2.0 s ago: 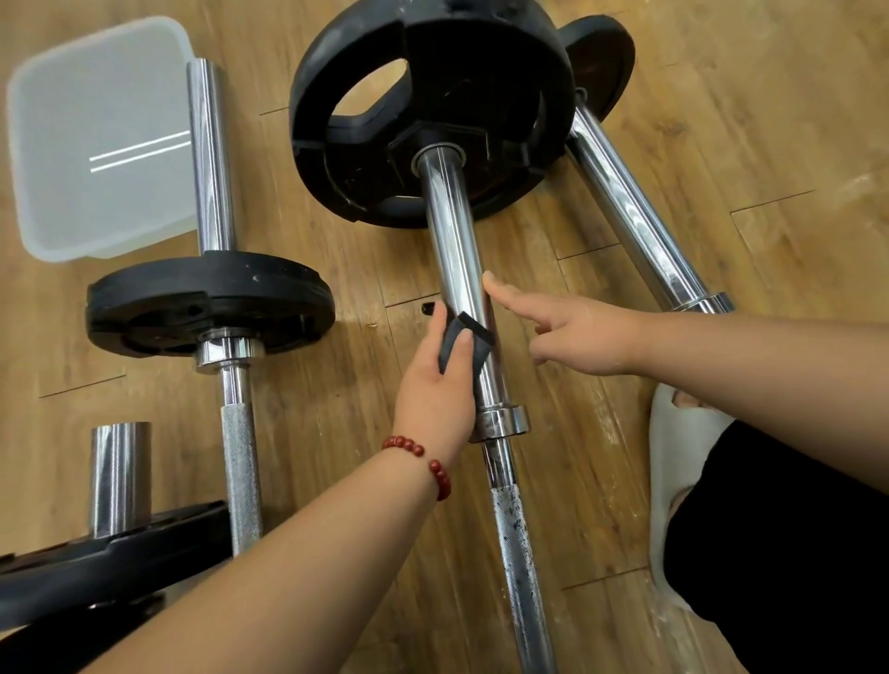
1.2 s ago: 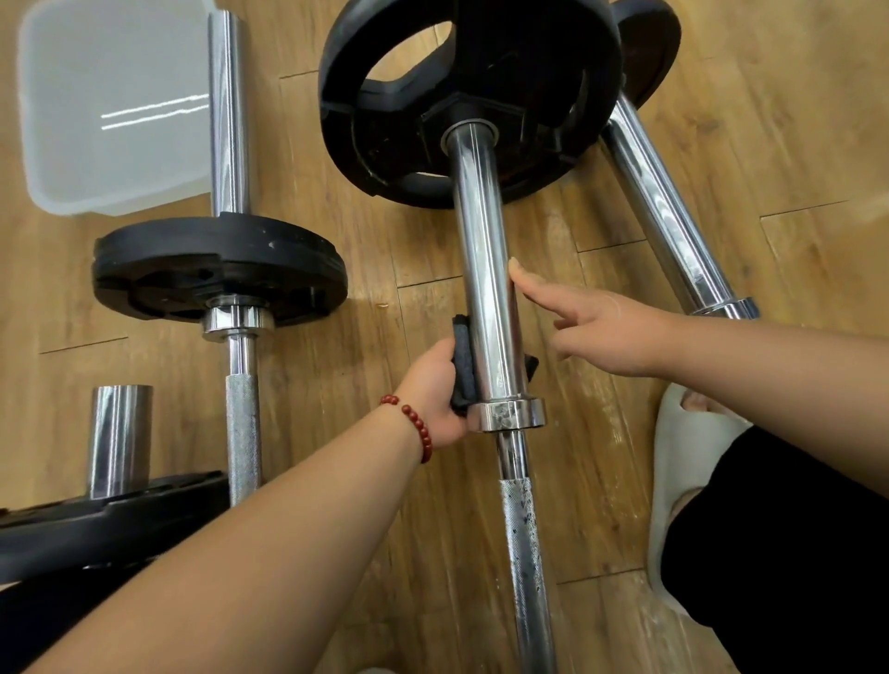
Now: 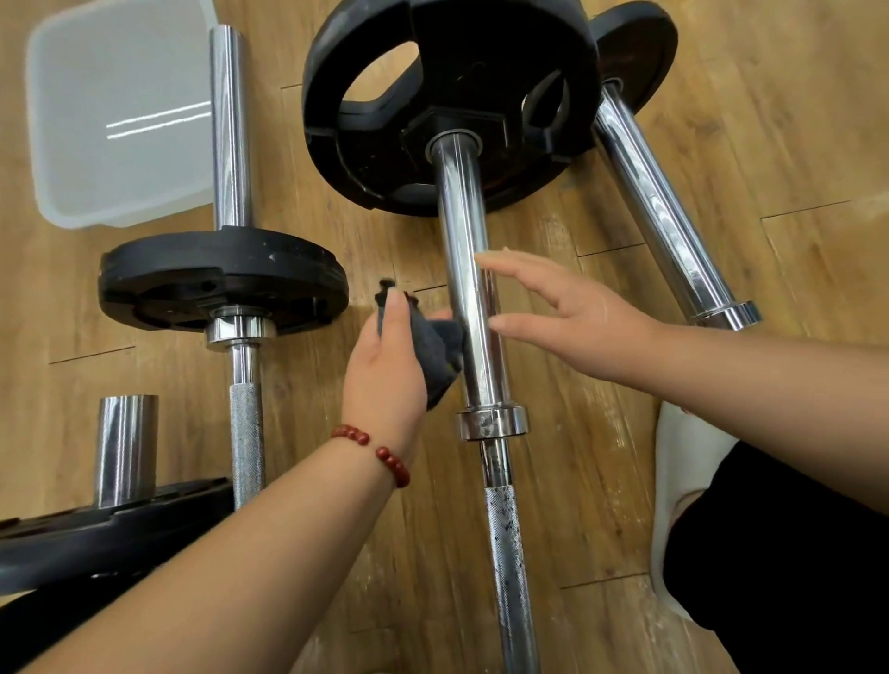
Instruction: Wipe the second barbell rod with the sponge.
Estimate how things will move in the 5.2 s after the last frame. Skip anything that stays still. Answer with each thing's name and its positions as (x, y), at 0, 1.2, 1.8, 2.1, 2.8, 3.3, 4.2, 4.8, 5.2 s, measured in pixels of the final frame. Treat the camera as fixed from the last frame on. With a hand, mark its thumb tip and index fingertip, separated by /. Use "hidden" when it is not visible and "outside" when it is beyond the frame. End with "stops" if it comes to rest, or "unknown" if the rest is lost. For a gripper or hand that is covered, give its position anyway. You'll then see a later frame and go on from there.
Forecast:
dark gray sponge cloth: (433, 350) (458, 329) (490, 299) (485, 291) (484, 252) (587, 183) hidden hidden hidden
left hand: (393, 281)/(427, 304) (437, 373)/(449, 378) (447, 337)/(431, 323) (452, 309)/(427, 280) (472, 286)/(431, 242) (554, 229)/(516, 178) unknown
right hand: (488, 318)/(469, 251) (455, 324)/(427, 281) (487, 248)/(448, 277) (478, 233)/(439, 268) (446, 235)/(445, 237) (600, 208)/(548, 142) unknown

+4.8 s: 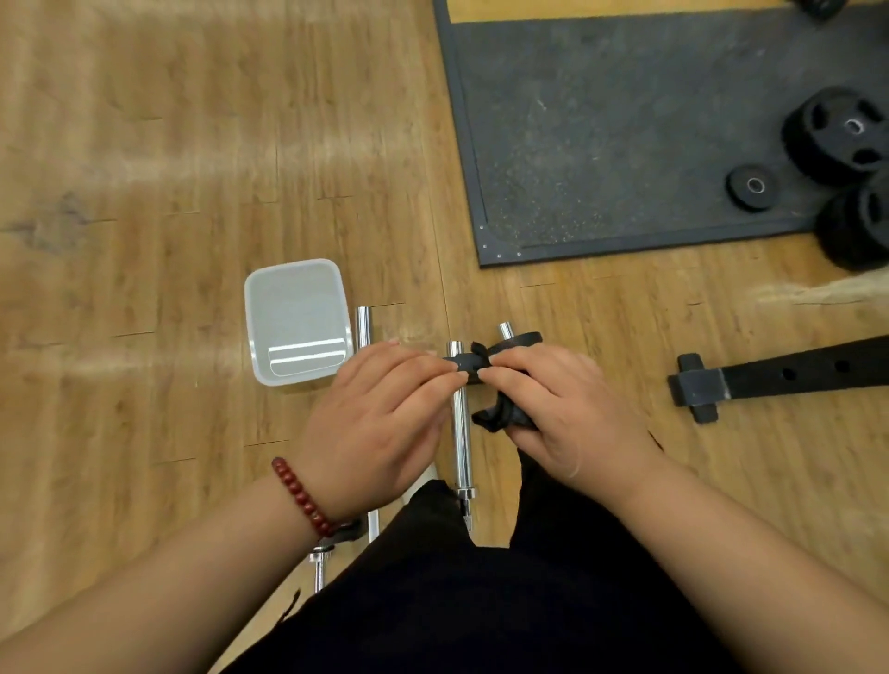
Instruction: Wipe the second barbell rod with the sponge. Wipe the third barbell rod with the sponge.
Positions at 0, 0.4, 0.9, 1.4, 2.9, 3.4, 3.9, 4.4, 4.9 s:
dark gray sponge cloth: (503, 411) (568, 348) (627, 297) (685, 265) (451, 317) (431, 344) (436, 352) stops
left hand: (441, 403)/(459, 369) (451, 389)/(466, 357) (606, 315)/(602, 290) (687, 309)/(665, 288) (455, 346)/(424, 359) (428, 350)/(404, 359) (435, 347)/(413, 351) stops
right hand: (502, 414)/(484, 370) (562, 361)/(545, 314) (627, 302)/(608, 280) (689, 272)/(662, 253) (445, 327)/(431, 316) (446, 355)/(432, 356) (429, 348)/(417, 348) (441, 349)/(427, 346) (431, 333)/(436, 346)

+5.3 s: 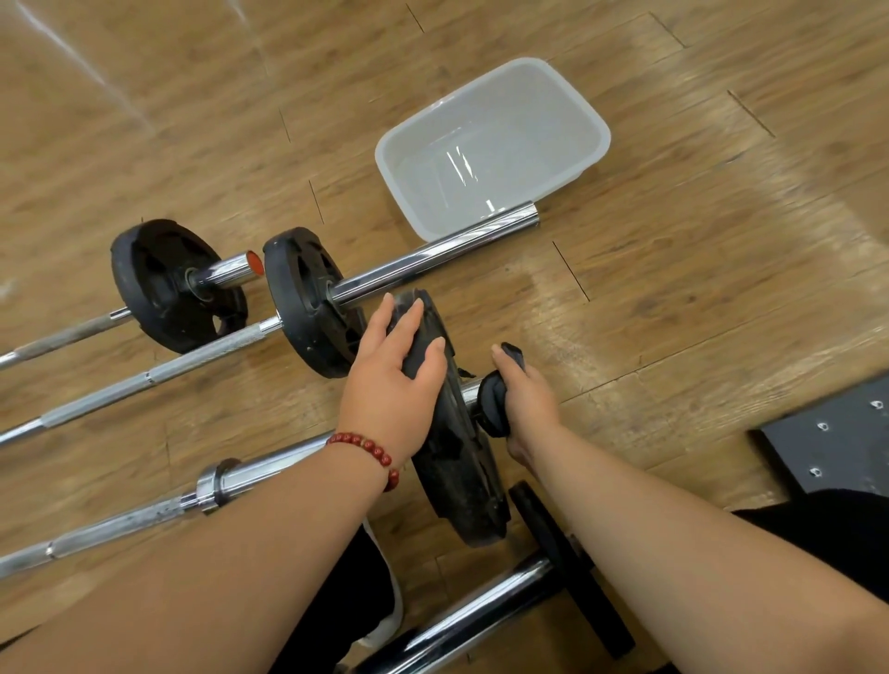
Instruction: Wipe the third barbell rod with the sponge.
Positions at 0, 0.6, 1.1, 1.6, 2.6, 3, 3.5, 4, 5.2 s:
dark gray sponge cloth: (495, 396) (492, 387) (501, 343) hidden hidden hidden hidden hidden outside
left hand: (437, 335)/(419, 291) (444, 352)/(430, 302) (428, 390)/(405, 327) unknown
right hand: (485, 344)/(488, 364) (480, 368)/(476, 372) (499, 348)/(494, 308) unknown

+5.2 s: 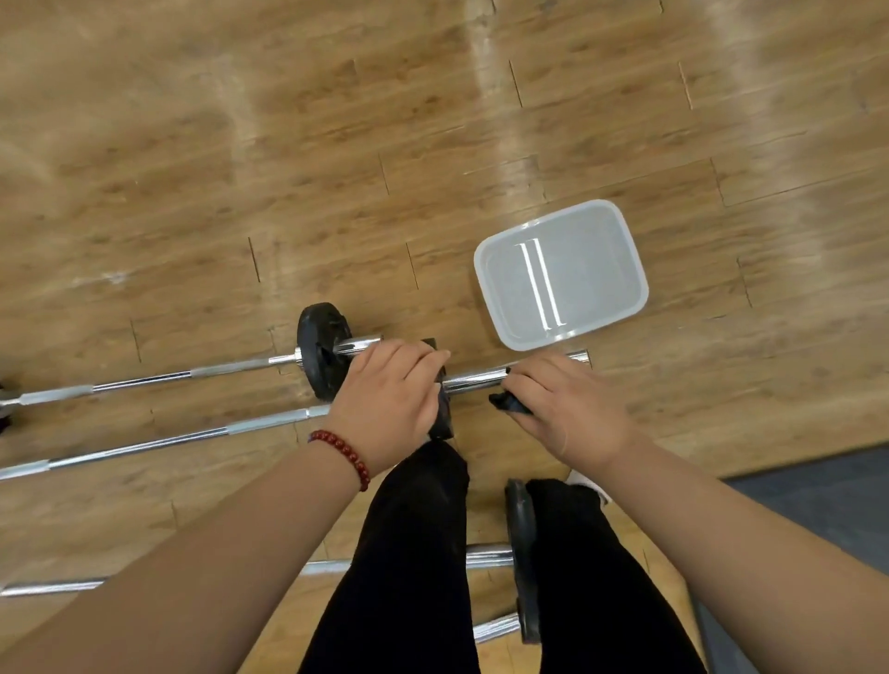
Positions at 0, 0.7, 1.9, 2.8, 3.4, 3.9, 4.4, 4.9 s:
dark gray sponge cloth: (510, 402) (474, 386) (470, 357) (467, 359) (533, 342) (554, 342) (555, 346) (553, 352)
left hand: (435, 386)/(440, 361) (447, 376)/(443, 357) (443, 345)/(431, 327) (435, 349)/(425, 328) stops
right hand: (509, 410)/(511, 388) (482, 387)/(473, 379) (455, 371)/(459, 351) (455, 379)/(454, 356) (517, 351)/(528, 332) (533, 344)/(546, 330) (546, 339)/(574, 339) (553, 347)/(569, 361)

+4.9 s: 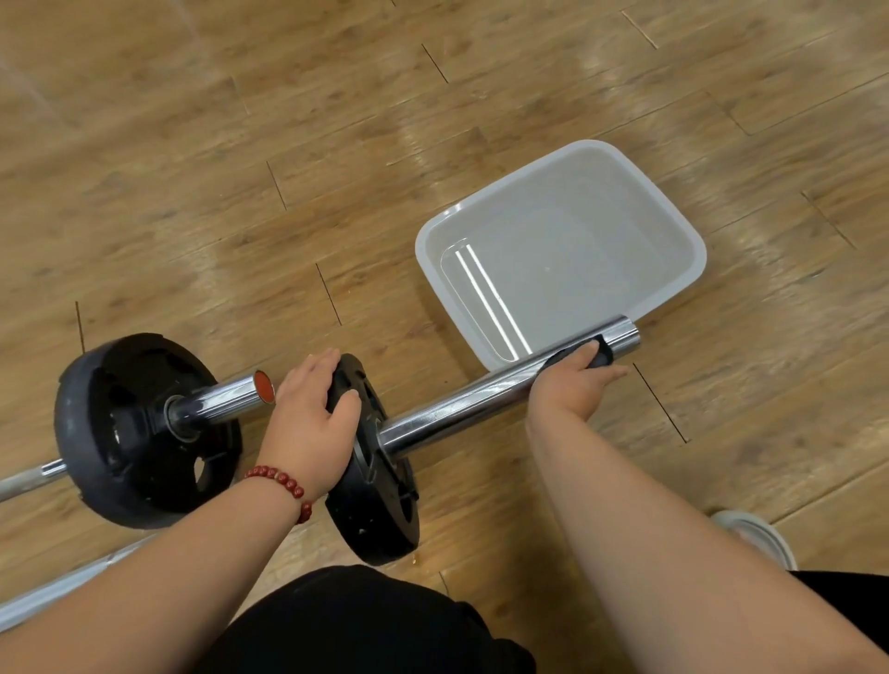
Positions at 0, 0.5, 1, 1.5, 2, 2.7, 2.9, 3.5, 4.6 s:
dark gray sponge cloth: (590, 354) (579, 353) (491, 417) (454, 427) (434, 425) (521, 404) (504, 413) (451, 429) (445, 430)
left hand: (349, 383)/(336, 342) (351, 387)/(337, 343) (347, 401)/(358, 371) (349, 416)/(363, 376) (348, 423)/(360, 380) (340, 394)/(356, 364) (340, 385)/(359, 358) (338, 381)/(357, 356) (327, 392)/(344, 367)
right hand: (590, 341)/(625, 368) (556, 339)/(617, 332) (462, 403)/(480, 408) (406, 413)/(440, 421) (413, 426)/(434, 422) (551, 382)/(574, 394) (545, 382)/(514, 397) (470, 386)/(474, 415) (433, 442)/(423, 399)

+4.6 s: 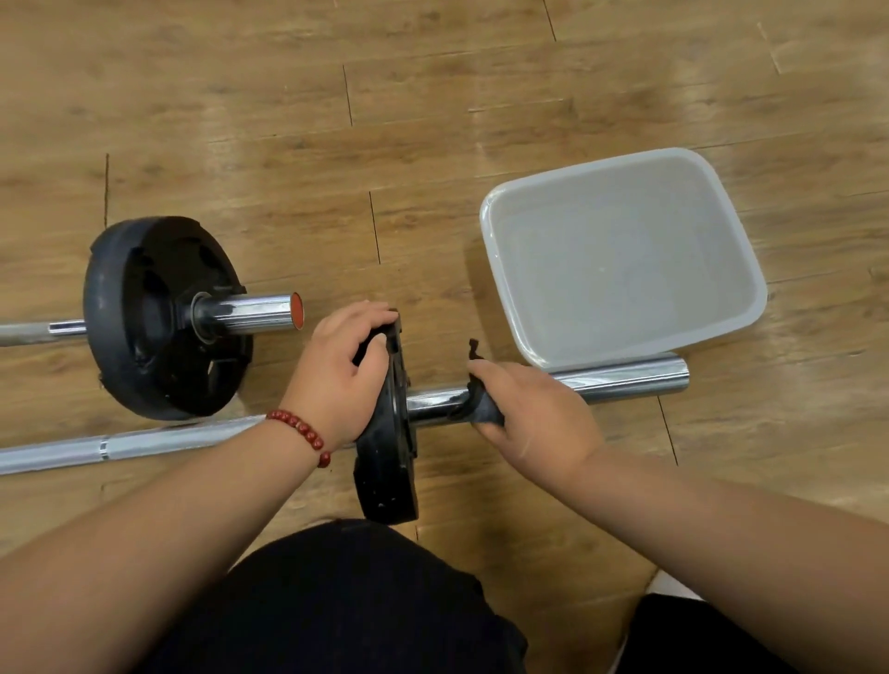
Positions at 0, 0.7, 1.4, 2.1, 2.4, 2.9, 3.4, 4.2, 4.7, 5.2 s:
dark gray sponge cloth: (481, 403) (423, 578) hidden hidden hidden outside (207, 492) (295, 428) (303, 459) (297, 461)
left hand: (377, 332)/(397, 312) outside/(178, 544) unknown
right hand: (467, 412)/(465, 367) (470, 603)/(356, 486) unknown

